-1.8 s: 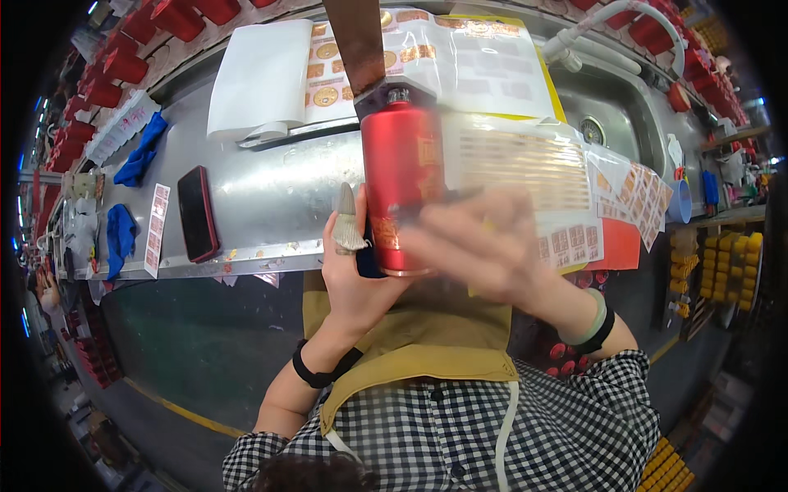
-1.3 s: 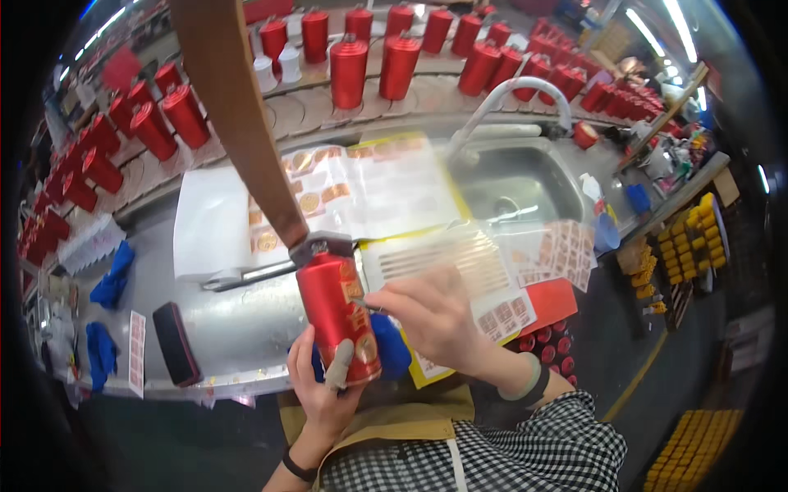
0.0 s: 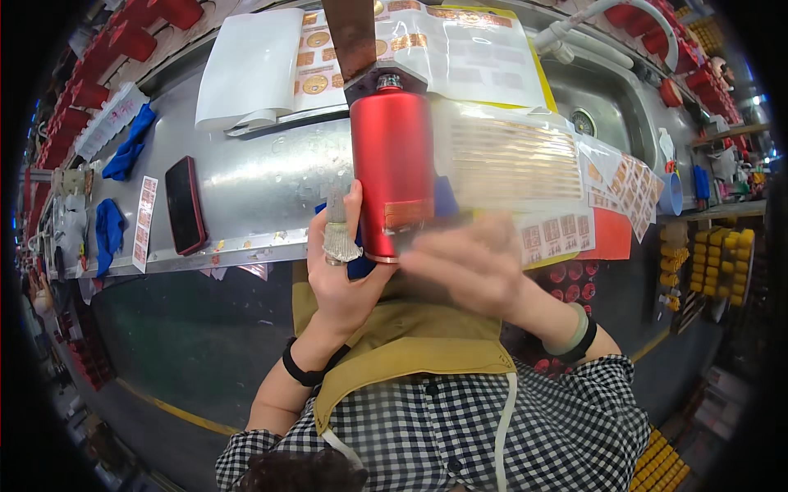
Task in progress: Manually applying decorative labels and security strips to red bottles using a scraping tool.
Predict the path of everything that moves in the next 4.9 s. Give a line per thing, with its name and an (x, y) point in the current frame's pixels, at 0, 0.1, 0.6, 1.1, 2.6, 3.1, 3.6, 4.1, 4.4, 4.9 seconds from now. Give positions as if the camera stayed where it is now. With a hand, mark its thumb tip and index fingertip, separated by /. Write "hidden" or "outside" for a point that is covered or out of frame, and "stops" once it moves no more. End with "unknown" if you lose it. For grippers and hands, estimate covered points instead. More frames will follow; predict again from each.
dark flat scraper: (425, 230) (402, 262) (433, 161) (392, 228) (497, 226) (450, 243) (448, 242) (454, 251) stops
left hand: (392, 251)/(357, 190) (402, 249)/(360, 188) (398, 249)/(387, 202) (407, 242)/(351, 172) (384, 251)/(389, 235) (390, 250)/(355, 191) (391, 250)/(355, 193) (385, 237)/(347, 164) (392, 229)/(348, 155) (404, 222)/(347, 148)
right hand: (440, 263)/(418, 251) (427, 276)/(405, 266) (459, 185)/(445, 157) (416, 253)/(400, 246) (511, 213)/(518, 188) (423, 249)/(436, 222) (416, 252)/(434, 222) (453, 246)/(455, 227) (438, 246)/(451, 230) (422, 248)/(445, 230)

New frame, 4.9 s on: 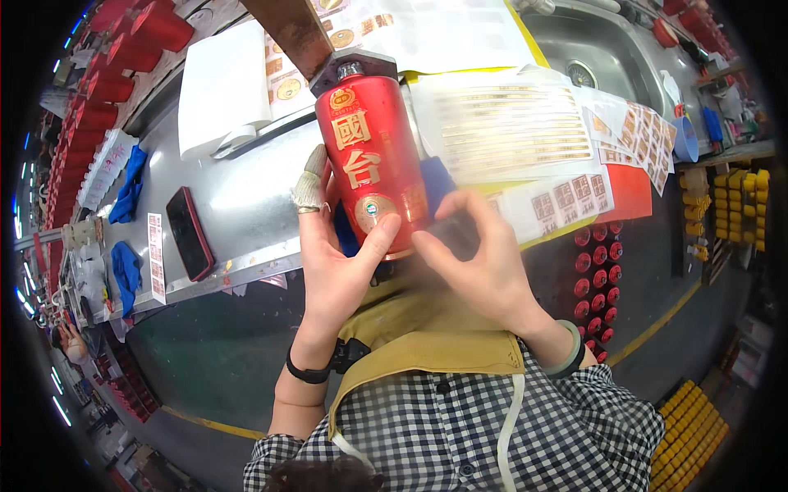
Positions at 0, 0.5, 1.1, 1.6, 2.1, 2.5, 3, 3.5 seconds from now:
dark flat scraper: (452, 236) (454, 238) (465, 235) (469, 230) (425, 235) (462, 236) (437, 244) (448, 254)
left hand: (395, 215)/(325, 148) (402, 216)/(326, 148) (429, 247)/(336, 151) (391, 245)/(406, 235) (406, 251)/(342, 209) (396, 244)/(391, 262) (377, 249)/(368, 239) (391, 241)/(335, 194)
right hand: (420, 239)/(444, 216) (421, 239)/(445, 218) (458, 220)/(457, 212) (466, 213)/(464, 204) (457, 234)/(446, 218) (481, 238)/(474, 229) (442, 248)/(445, 221) (449, 256)/(454, 232)

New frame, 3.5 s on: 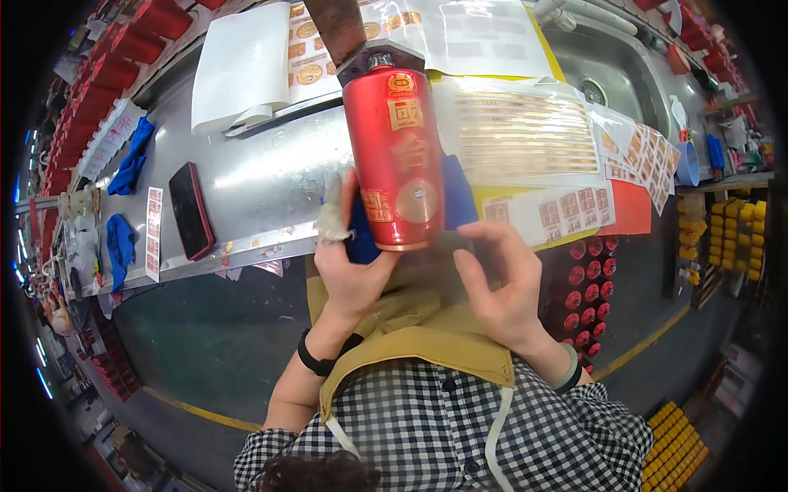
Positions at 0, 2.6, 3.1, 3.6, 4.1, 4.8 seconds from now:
dark flat scraper: (458, 251) hidden hidden (472, 102) (404, 207) (404, 269)
left hand: (400, 235)/(349, 182) (400, 240)/(356, 178) (407, 234)/(359, 175) (407, 231)/(392, 195) (410, 234)/(356, 176) (407, 231)/(353, 173)
right hand: (459, 254)/(466, 229) (414, 246)/(392, 246) (427, 266)/(407, 261) (469, 116)/(459, 100) (428, 234)/(413, 227) (446, 257)/(425, 259)

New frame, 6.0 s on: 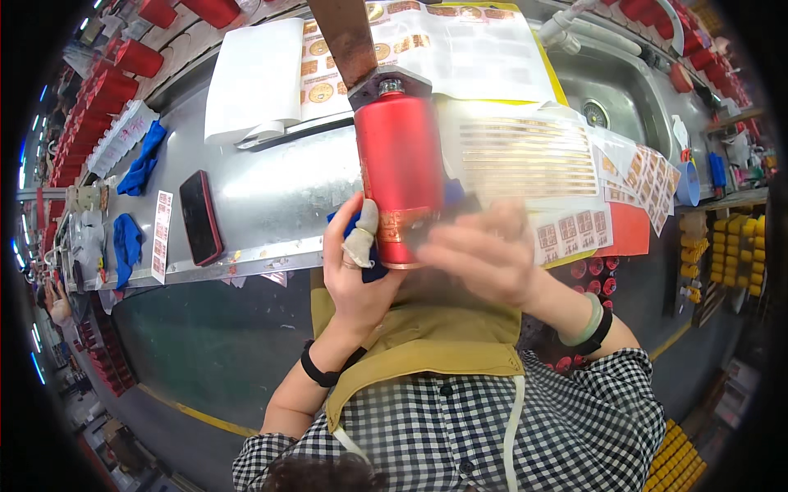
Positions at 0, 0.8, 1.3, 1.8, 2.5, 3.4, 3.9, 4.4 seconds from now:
dark flat scraper: (431, 229) (411, 285) (503, 211) (501, 227) (494, 232) (492, 228) (497, 229) (499, 230)
left hand: (411, 251)/(372, 203) (409, 252)/(367, 198) (403, 266)/(347, 177) (390, 242)/(362, 182) (375, 238)/(359, 183) (421, 241)/(354, 165) (422, 251)/(356, 166) (426, 247)/(344, 166)
right hand: (446, 257)/(433, 249) (451, 284)/(424, 275) (493, 215)/(501, 201) (498, 225)/(508, 211) (496, 228)/(502, 213) stops

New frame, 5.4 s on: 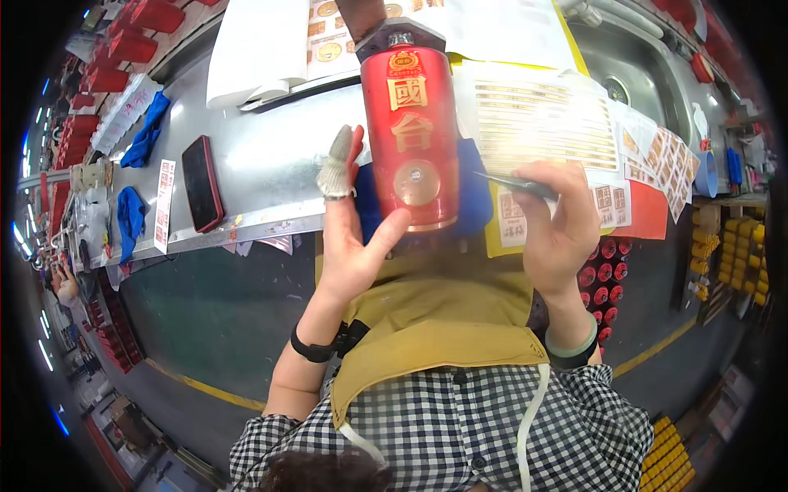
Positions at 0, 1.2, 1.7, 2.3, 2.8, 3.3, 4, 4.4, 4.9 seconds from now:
dark flat scraper: (517, 184) hidden (384, 97) (427, 108) (510, 215) (514, 205) (421, 230) (406, 257) (456, 178)
left hand: (408, 212)/(345, 129) (441, 213)/(369, 138) (430, 215)/(366, 142) (427, 216)/(364, 143) (436, 240)/(364, 135) (450, 219)/(382, 126) (409, 214)/(377, 173) (410, 221)/(377, 166) (408, 213)/(362, 154)
right hand: (510, 187)/(520, 171) (450, 119)/(443, 98) (406, 105)/(392, 86) (471, 111)/(454, 108) (494, 223)/(508, 208) (512, 201)/(523, 186) (451, 238)/(441, 231) (439, 252)/(420, 241) (474, 198)/(460, 191)

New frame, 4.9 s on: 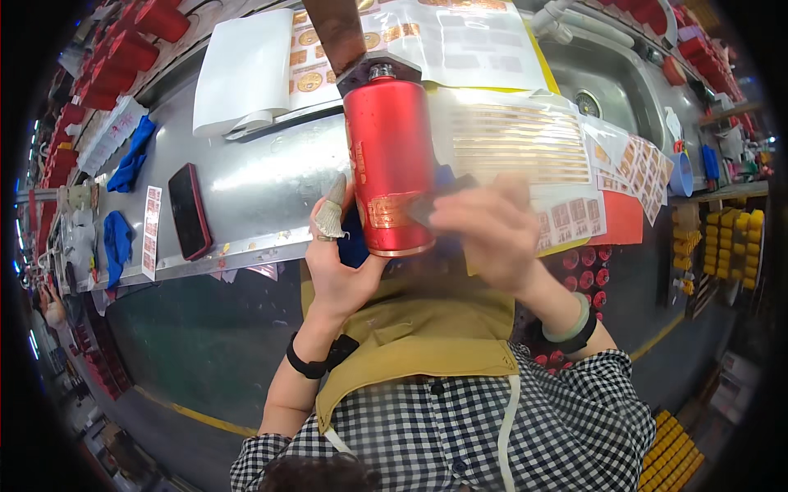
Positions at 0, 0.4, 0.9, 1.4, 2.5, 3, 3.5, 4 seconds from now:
dark flat scraper: (433, 203) (509, 179) (488, 198) (492, 203) (407, 168) (585, 189) hidden hidden
left hand: (389, 237)/(343, 183) (404, 244)/(341, 178) (388, 245)/(357, 203) (396, 240)/(348, 166) (414, 243)/(344, 165) (404, 243)/(342, 169) (406, 243)/(341, 171) (398, 240)/(342, 168)
right hand: (451, 221)/(437, 215) (505, 181)/(517, 162) (489, 194)/(498, 178) (494, 199)/(504, 182) (434, 182)/(428, 163) (558, 179)/(578, 186) (593, 211)/(599, 216) (593, 219)/(597, 219)

